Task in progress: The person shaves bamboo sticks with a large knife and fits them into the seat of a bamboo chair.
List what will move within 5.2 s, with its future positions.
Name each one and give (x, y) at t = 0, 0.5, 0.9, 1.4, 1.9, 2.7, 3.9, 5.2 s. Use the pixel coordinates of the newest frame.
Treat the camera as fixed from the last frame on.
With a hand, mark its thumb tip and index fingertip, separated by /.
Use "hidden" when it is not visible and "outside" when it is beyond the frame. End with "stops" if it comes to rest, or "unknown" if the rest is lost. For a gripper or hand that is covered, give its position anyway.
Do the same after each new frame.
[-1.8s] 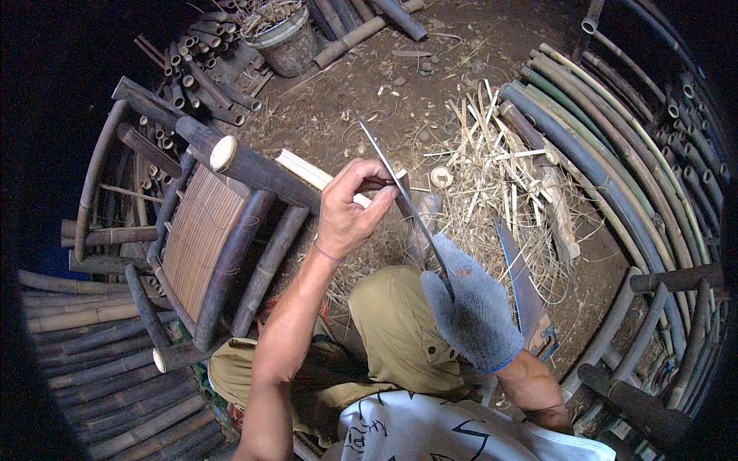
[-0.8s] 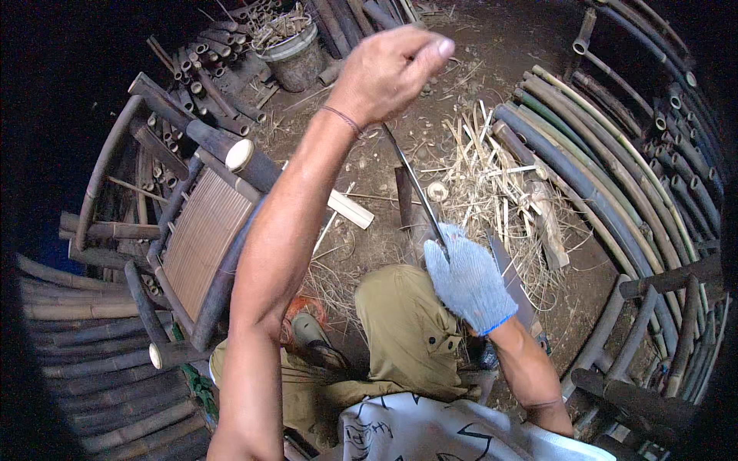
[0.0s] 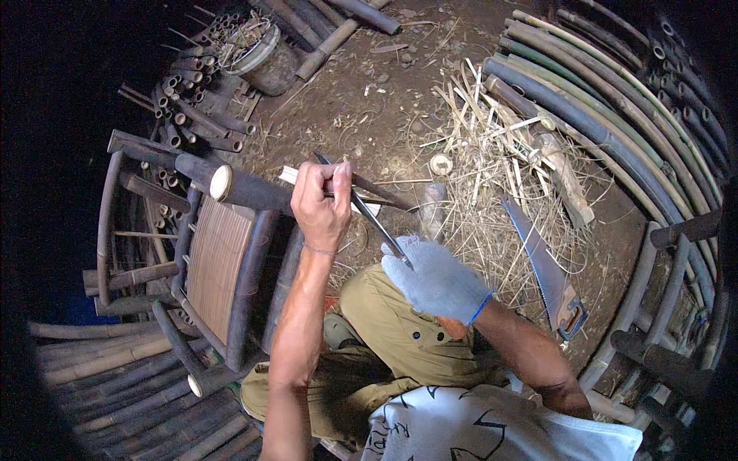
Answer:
large knife with wooden handle: (371, 219) (411, 229) (425, 235) (516, 235) (436, 133) (492, 120) (340, 173) (363, 169)
flat bamboo strip: (371, 188) (373, 189) (363, 172) (364, 162) (308, 84) (460, 61) (346, 122) (383, 216)
flat bamboo strip: hidden (367, 202) (350, 186) (326, 195) (295, 152) (330, 180) hidden hidden
left hand: (343, 165)/(338, 175) (329, 167)/(328, 178) (318, 148)/(307, 147) (382, 167)/(379, 161) (309, 71)/(323, 71) (345, 194)/(348, 198) (360, 290)/(374, 281) (368, 323)/(383, 282)
right hand: (391, 258)/(401, 257) (418, 255)/(428, 257) (442, 262)/(453, 260) (513, 278)/(518, 267) (448, 195)/(450, 177) (471, 171)/(478, 177) (362, 255)/(387, 256) (408, 213)/(435, 188)

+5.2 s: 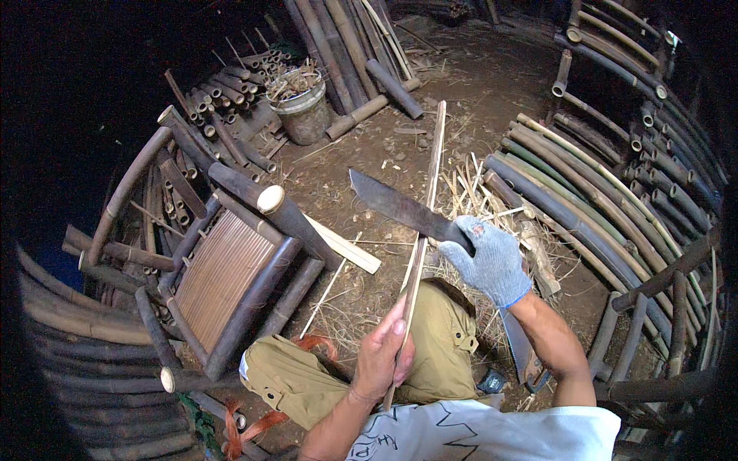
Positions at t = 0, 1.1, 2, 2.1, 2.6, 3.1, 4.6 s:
large knife with wooden handle: (415, 214) (403, 235) (519, 136) (450, 171) (396, 247) (465, 158) (386, 268)
flat bamboo strip: (421, 248) (403, 235) (391, 274) (382, 240) (402, 217) (431, 278) (401, 235)
left hand: (400, 321)/(408, 298) (399, 298)/(395, 278) (369, 361)/(379, 368) (373, 312)/(387, 319) (399, 276)/(410, 271) (401, 362)/(404, 337) (387, 290)/(396, 275)
right hand: (441, 246)/(457, 235) (429, 260)/(448, 251) (524, 173)/(530, 173) (479, 207)/(487, 205) (421, 275)/(438, 262) (480, 191)/(486, 196) (422, 285)/(437, 264)

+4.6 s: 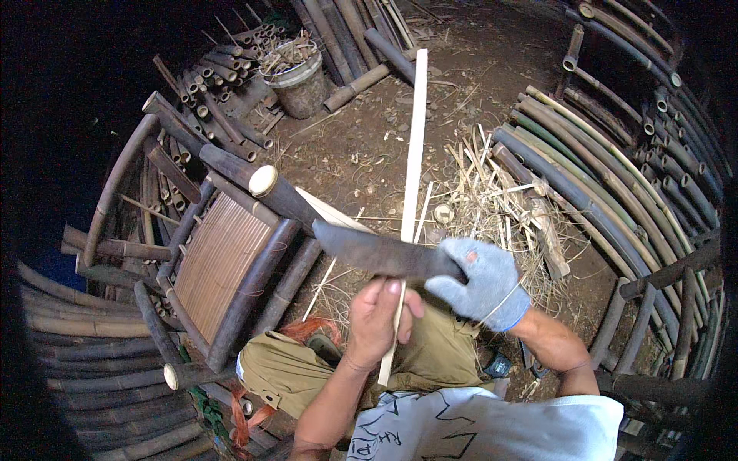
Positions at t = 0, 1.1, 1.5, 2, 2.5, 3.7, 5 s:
large knife with wooden handle: (392, 257) (497, 123) (492, 150) (427, 175) (393, 170) (524, 122) (470, 151)
flat bamboo strip: (408, 219) (408, 258) (345, 257) (370, 315) (386, 238) (380, 297) (402, 263)
left hand: (393, 283)/(403, 264) (383, 344)/(385, 317) (344, 313)/(351, 299) (381, 257)/(380, 233) (379, 297)/(390, 284) (365, 367)/(369, 344) (386, 329)/(392, 304)
right hand: (432, 277)/(449, 253) (492, 169)/(493, 171) (468, 197)/(472, 210) (398, 220)/(397, 223) (427, 213)/(445, 203) (523, 158)/(527, 163) (491, 196)/(499, 198)

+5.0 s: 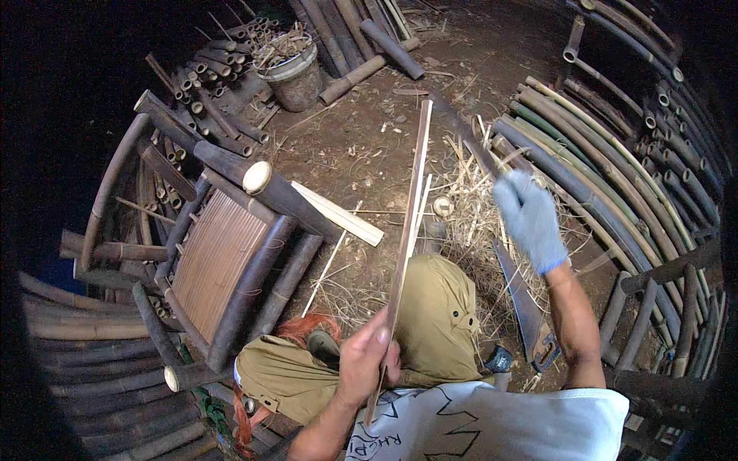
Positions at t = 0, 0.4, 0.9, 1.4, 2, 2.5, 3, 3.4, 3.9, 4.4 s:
large knife with wooden handle: (473, 144) (395, 246) (521, 123) (432, 204) (492, 148) (454, 144) (378, 268) (394, 229) (434, 162) (446, 172)
flat bamboo strip: (402, 259) (413, 258) (409, 286) (428, 262) (271, 212) (409, 259) (384, 231) (393, 253) (389, 256) (421, 262)
left hand: (386, 328)/(393, 302) (389, 302)/(408, 278) (369, 351)/(395, 329) (410, 318)/(419, 293) (346, 262)/(348, 249) (383, 290)/(404, 269) (379, 294)/(381, 278) (385, 312)/(384, 288) (374, 332)/(379, 305) (397, 347)/(395, 313)
right hand: (494, 191)/(502, 192) (428, 275)/(454, 256) (522, 169)/(528, 170) (456, 239)/(478, 225) (476, 191)/(477, 211) (424, 180)/(432, 195) (413, 284)/(439, 259) (425, 254)/(449, 236) (470, 213)/(485, 202) (471, 208)/(485, 200)

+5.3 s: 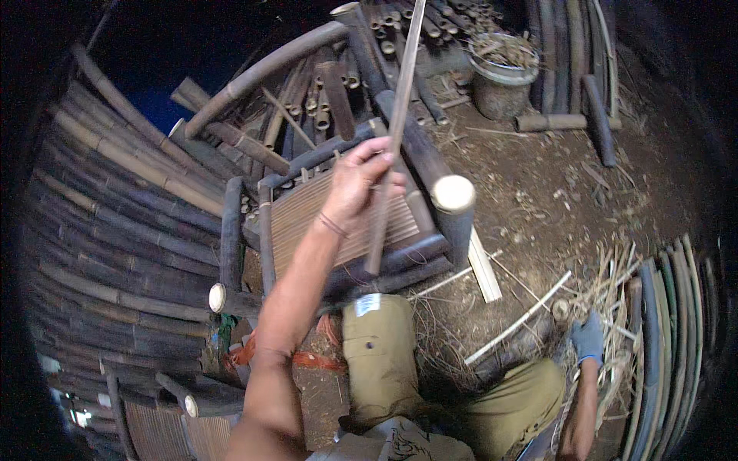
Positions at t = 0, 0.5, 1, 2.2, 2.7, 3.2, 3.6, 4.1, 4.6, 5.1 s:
flat bamboo strip: (394, 138) (303, 186) (314, 178) (323, 175) (321, 181) (330, 180) (329, 183) (327, 190) (328, 176) (310, 145)
left hand: (382, 156)/(387, 146) (299, 185)/(296, 188) (317, 178)/(317, 178) (309, 178)/(310, 185) (309, 185)/(307, 184) (342, 170)/(344, 181) (356, 175)/(343, 177) (346, 170)/(348, 178) (344, 174)/(344, 160) (292, 159)/(304, 146)
right hand: (574, 320)/(588, 312) (450, 184)/(464, 163) (459, 189)/(466, 168) (487, 191)/(497, 178) (475, 189)/(485, 174) (354, 180)/(365, 179) (343, 175)/(357, 183) (378, 116)/(380, 115) (380, 255)/(383, 255) (507, 376)/(511, 376)

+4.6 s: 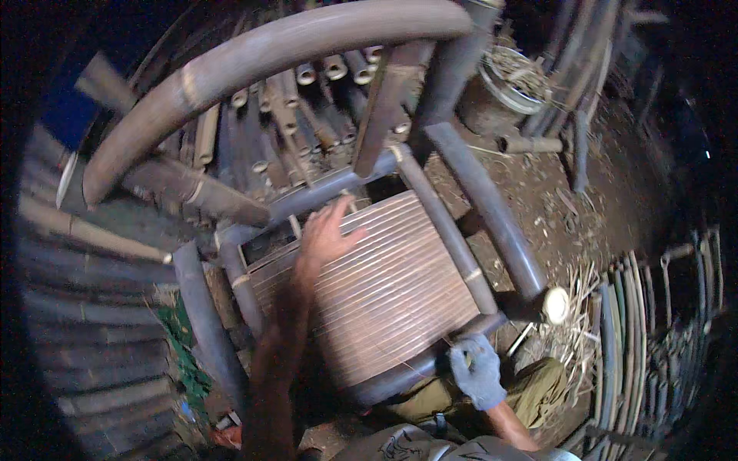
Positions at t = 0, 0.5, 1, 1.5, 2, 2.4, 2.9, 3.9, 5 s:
large knife with wooden handle: hidden (546, 370) (546, 370) (546, 370) (546, 370) (597, 368) (588, 358) (570, 374) (572, 370)
flat bamboo strip: (334, 225) (326, 189) (604, 296) hidden hidden hidden hidden hidden hidden
flat bamboo strip: (517, 344) (517, 344) (517, 344) (506, 343) (521, 334) (584, 372) (607, 383) (609, 386) (622, 380)
left hand: (363, 225)/(356, 200) (297, 214)/(319, 193) (655, 259)/(647, 233) (489, 351)/(484, 349) (512, 347)/(511, 341) (564, 383)/(563, 373) (581, 398)/(581, 388) (575, 407)/(575, 401) (588, 395)/(581, 403)
right hand: (457, 351)/(459, 350) (554, 410)/(556, 409) (569, 410)/(571, 408) (517, 395)/(521, 394) (524, 395)/(526, 394) (581, 395)/(590, 388) (599, 395)/(608, 383) (590, 406)/(597, 396) (583, 406)/(593, 393)

